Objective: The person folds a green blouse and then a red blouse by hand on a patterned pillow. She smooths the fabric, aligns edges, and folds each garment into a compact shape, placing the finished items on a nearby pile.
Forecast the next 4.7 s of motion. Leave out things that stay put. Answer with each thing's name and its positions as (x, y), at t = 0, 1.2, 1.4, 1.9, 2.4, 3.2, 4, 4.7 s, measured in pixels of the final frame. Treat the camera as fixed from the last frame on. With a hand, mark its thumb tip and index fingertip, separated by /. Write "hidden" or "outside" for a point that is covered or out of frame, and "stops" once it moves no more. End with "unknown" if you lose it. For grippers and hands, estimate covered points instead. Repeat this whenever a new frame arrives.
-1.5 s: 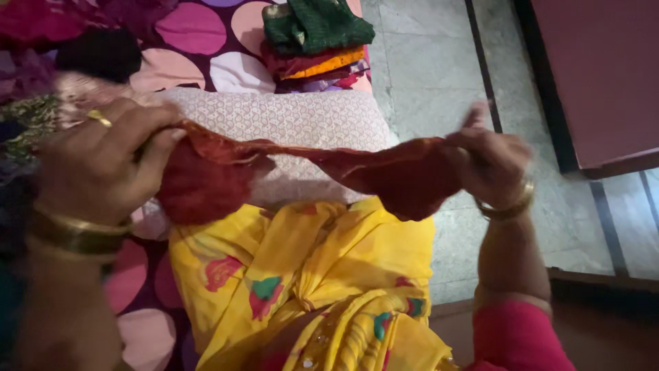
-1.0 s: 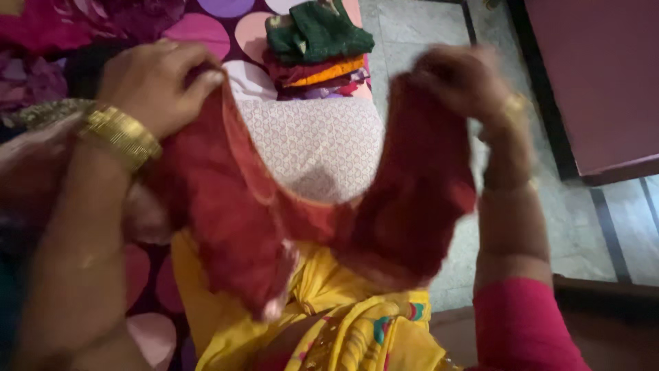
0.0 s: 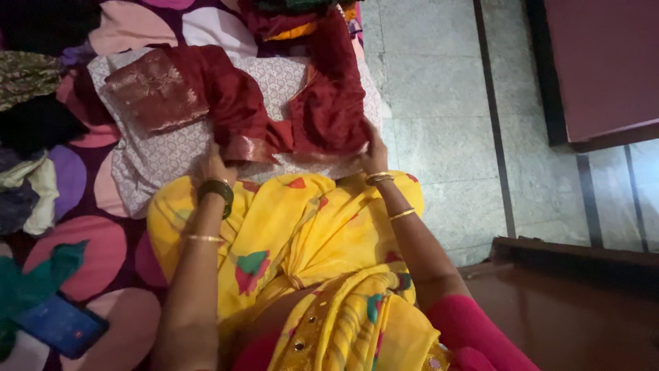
red blouse with gold borders: (283, 136) (279, 182) (277, 177) (295, 179) (248, 180) (285, 182) (286, 186) (285, 189)
left hand: (235, 163)/(214, 139) (262, 150)/(262, 143) (246, 154)/(244, 153) (279, 187)/(281, 165) (222, 213)/(220, 207) (277, 170)/(272, 171) (281, 171)/(277, 172) (285, 175)/(279, 173)
right hand: (366, 147)/(367, 117) (306, 157)/(301, 150) (305, 163)/(305, 158) (311, 155)/(311, 149) (274, 163)/(264, 170) (305, 173)/(306, 161) (309, 172)/(300, 168) (293, 177)/(297, 169)

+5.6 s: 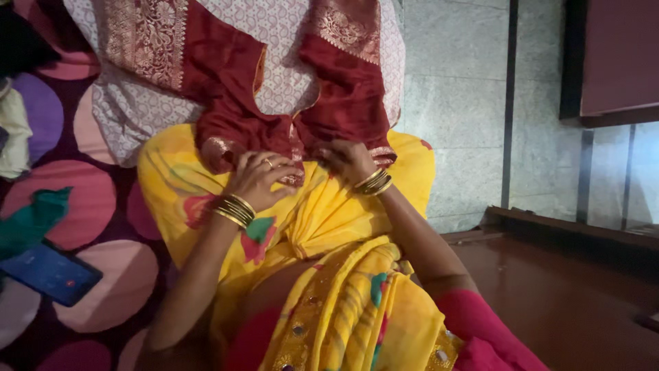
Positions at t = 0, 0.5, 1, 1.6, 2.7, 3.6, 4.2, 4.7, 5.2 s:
red blouse with gold borders: (288, 134) (287, 133) (289, 132) (290, 132) (289, 130) (308, 121) (312, 136) (304, 116) outside
left hand: (290, 193)/(295, 170) (302, 156)/(306, 149) (308, 159)/(302, 153) (289, 163)/(294, 163) (292, 161)/(287, 165) (190, 130)/(196, 106) (215, 146)/(226, 120) (116, 86)/(117, 80) outside
right hand: (324, 157)/(321, 151) (323, 145)/(321, 138) (318, 143)/(315, 141) (312, 157)/(310, 152) (322, 166)/(309, 152) (414, 130)/(420, 114) (461, 100)/(475, 73) (466, 92)/(468, 72) outside

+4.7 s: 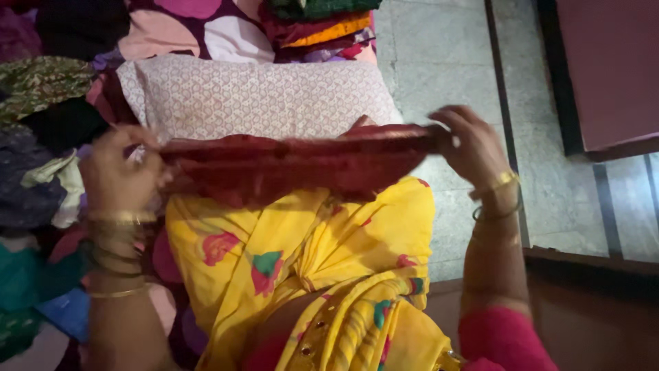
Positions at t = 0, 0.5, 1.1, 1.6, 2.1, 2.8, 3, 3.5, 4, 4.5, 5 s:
red blouse with gold borders: (299, 165) outside (285, 120) (297, 98) (302, 102) (295, 110) (295, 111) (288, 124) (297, 144) outside (247, 159)
left hand: (148, 155)/(150, 150) outside (238, 143)/(241, 133) (310, 135)/(311, 125) (238, 132)/(236, 121) (226, 147)/(214, 123) (229, 147)/(228, 140) (213, 157)/(204, 131) (202, 180)/(202, 160) outside (141, 197)/(130, 189)
right hand: (436, 134)/(434, 117) outside (373, 160)/(373, 151) (470, 134)/(473, 125) (391, 130)/(391, 123) (385, 145)/(386, 128) (372, 166)/(374, 141) (381, 161)/(384, 133) (402, 173)/(402, 162) outside (333, 216)/(321, 208)

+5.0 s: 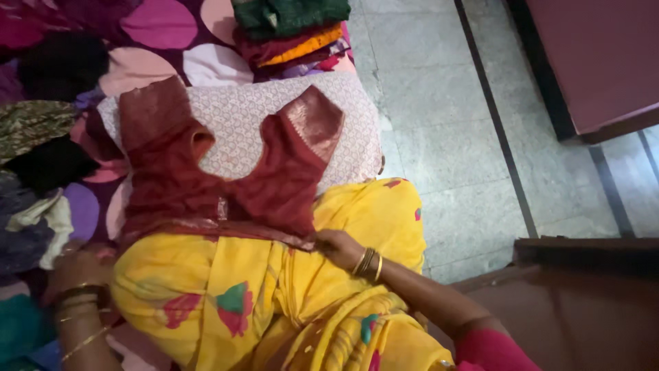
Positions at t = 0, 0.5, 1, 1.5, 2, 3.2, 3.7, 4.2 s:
red blouse with gold borders: (224, 196) (242, 202) (245, 195) (227, 194) (225, 201) (219, 188) (227, 202) (224, 200)
left hand: (118, 250)/(107, 243) (246, 139)/(240, 124) (272, 139)/(263, 130) (235, 127)/(215, 101) (299, 153)/(304, 137) (275, 184)/(273, 168) (289, 211)/(295, 202) (271, 194)/(277, 189)
right hand: (319, 243)/(306, 237) (331, 114)/(345, 107) (329, 128)/(337, 129) (372, 143)/(385, 136) (335, 152)/(333, 136) (330, 124)/(335, 101) (280, 138)/(273, 117) (292, 142)/(288, 116)

